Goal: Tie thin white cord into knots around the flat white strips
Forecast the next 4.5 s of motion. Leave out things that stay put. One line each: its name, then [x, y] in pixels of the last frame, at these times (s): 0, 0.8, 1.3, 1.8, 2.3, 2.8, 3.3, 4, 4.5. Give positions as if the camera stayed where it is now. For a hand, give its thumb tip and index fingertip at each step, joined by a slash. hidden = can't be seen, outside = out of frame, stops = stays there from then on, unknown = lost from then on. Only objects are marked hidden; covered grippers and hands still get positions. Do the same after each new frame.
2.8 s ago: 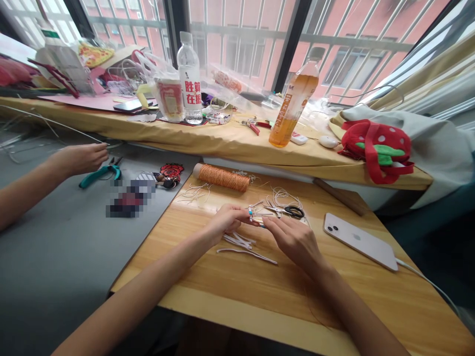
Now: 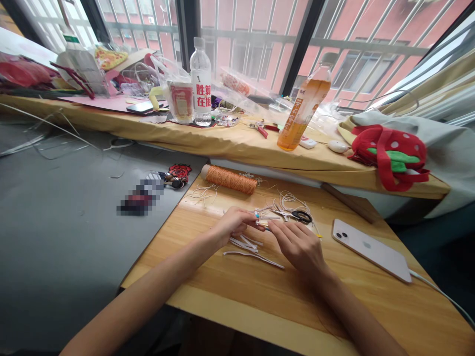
yellow craft knife: [293, 229] [294, 230] [294, 230] [298, 235] [286, 240] [293, 230] [295, 229] [294, 229] [299, 230]
short white cord piece: [259, 221] [262, 215] [271, 221] [274, 226] [270, 223] [267, 214] [268, 217] [268, 221] [268, 221]
left hand: [259, 218]/[263, 224] [262, 219]/[260, 221] [266, 222]/[268, 222] [267, 226]/[270, 226] [265, 225]/[267, 224] [267, 221]/[267, 217] [269, 224]/[266, 218] [264, 224]/[265, 226] [265, 226]/[264, 226]
right hand: [276, 230]/[269, 225] [276, 227]/[271, 225] [277, 226]/[270, 228] [277, 229]/[283, 239] [275, 228]/[277, 238] [278, 226]/[274, 226] [281, 225]/[274, 225] [280, 226]/[276, 232] [281, 228]/[274, 229]

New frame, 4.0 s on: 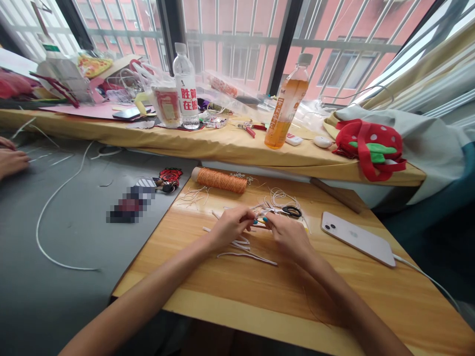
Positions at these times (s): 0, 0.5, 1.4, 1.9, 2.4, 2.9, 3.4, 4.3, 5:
short white cord piece: [258, 218] [258, 218] [257, 219] [257, 218] [254, 209] [254, 218] [245, 215] [254, 216] [256, 220]
left hand: [253, 221]/[255, 223] [254, 223]/[254, 223] [254, 222]/[255, 225] [255, 219]/[252, 221] [254, 208]/[256, 211] [257, 217]/[255, 214] [249, 206]/[247, 206] [250, 222]/[251, 222] [255, 215]/[252, 231]

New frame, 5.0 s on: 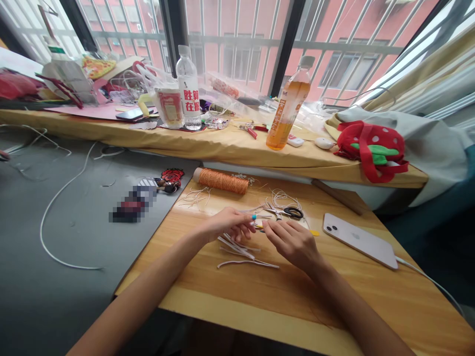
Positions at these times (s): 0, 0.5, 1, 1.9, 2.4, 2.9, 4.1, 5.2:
left hand: [257, 216]/[254, 232] [259, 217]/[259, 222] [258, 216]/[262, 217] [257, 217]/[260, 215] [260, 224]/[264, 226] [258, 223]/[263, 221] [256, 217]/[259, 219] [252, 209]/[255, 204]
right hand: [269, 230]/[263, 226] [272, 227]/[266, 226] [266, 222]/[265, 221] [270, 226]/[259, 221] [269, 230]/[264, 233] [267, 227]/[263, 223] [265, 230]/[257, 227] [263, 220]/[264, 231]

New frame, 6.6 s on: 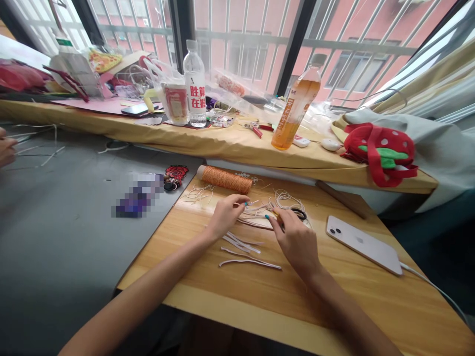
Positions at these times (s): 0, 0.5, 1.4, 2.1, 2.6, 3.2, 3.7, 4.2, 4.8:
short white cord piece: [256, 209] [266, 214] stops
left hand: [245, 205]/[251, 202] [264, 218]/[269, 216] [260, 216]/[263, 212] [260, 216]/[263, 216] [259, 212]/[260, 213] [260, 212]/[260, 214] [256, 204]/[261, 214] [257, 218]/[264, 214] [260, 214]/[264, 216]
right hand: [271, 217]/[270, 212] [271, 213]/[267, 218] [265, 220]/[261, 220] [265, 217]/[259, 220] [265, 218]/[262, 222] [265, 217]/[263, 223] [266, 216]/[265, 226] [268, 215]/[263, 218] [266, 216]/[263, 223]

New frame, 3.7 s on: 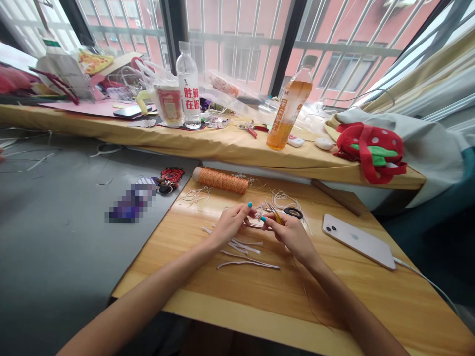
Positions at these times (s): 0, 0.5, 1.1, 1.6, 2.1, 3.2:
left hand: [253, 205]/[258, 215] [255, 219]/[262, 214] [257, 215]/[261, 216] [256, 216]/[261, 217] [258, 219]/[261, 207] [253, 213]/[257, 218]
right hand: [263, 217]/[263, 227] [266, 215]/[261, 218] [263, 217]/[261, 224] [263, 218]/[257, 217] [266, 219]/[260, 209] [261, 224]/[255, 215]

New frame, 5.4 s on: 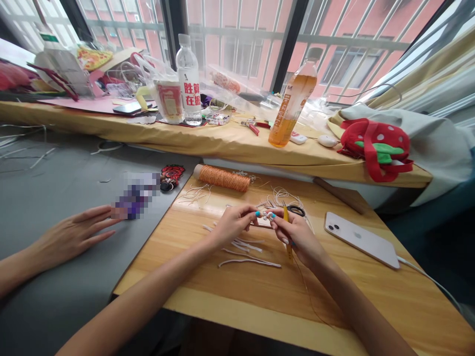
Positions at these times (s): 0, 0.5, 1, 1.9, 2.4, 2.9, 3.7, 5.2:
short white cord piece: [263, 215] [262, 219] [264, 222] [268, 224] [266, 224] [264, 223] [263, 218] [262, 216]
right hand: [270, 215]/[265, 214] [263, 217]/[263, 222] [265, 215]/[270, 229] [265, 217]/[269, 235] [264, 220]/[268, 234] [266, 217]/[269, 233] [268, 214]/[270, 230] [268, 214]/[270, 229]

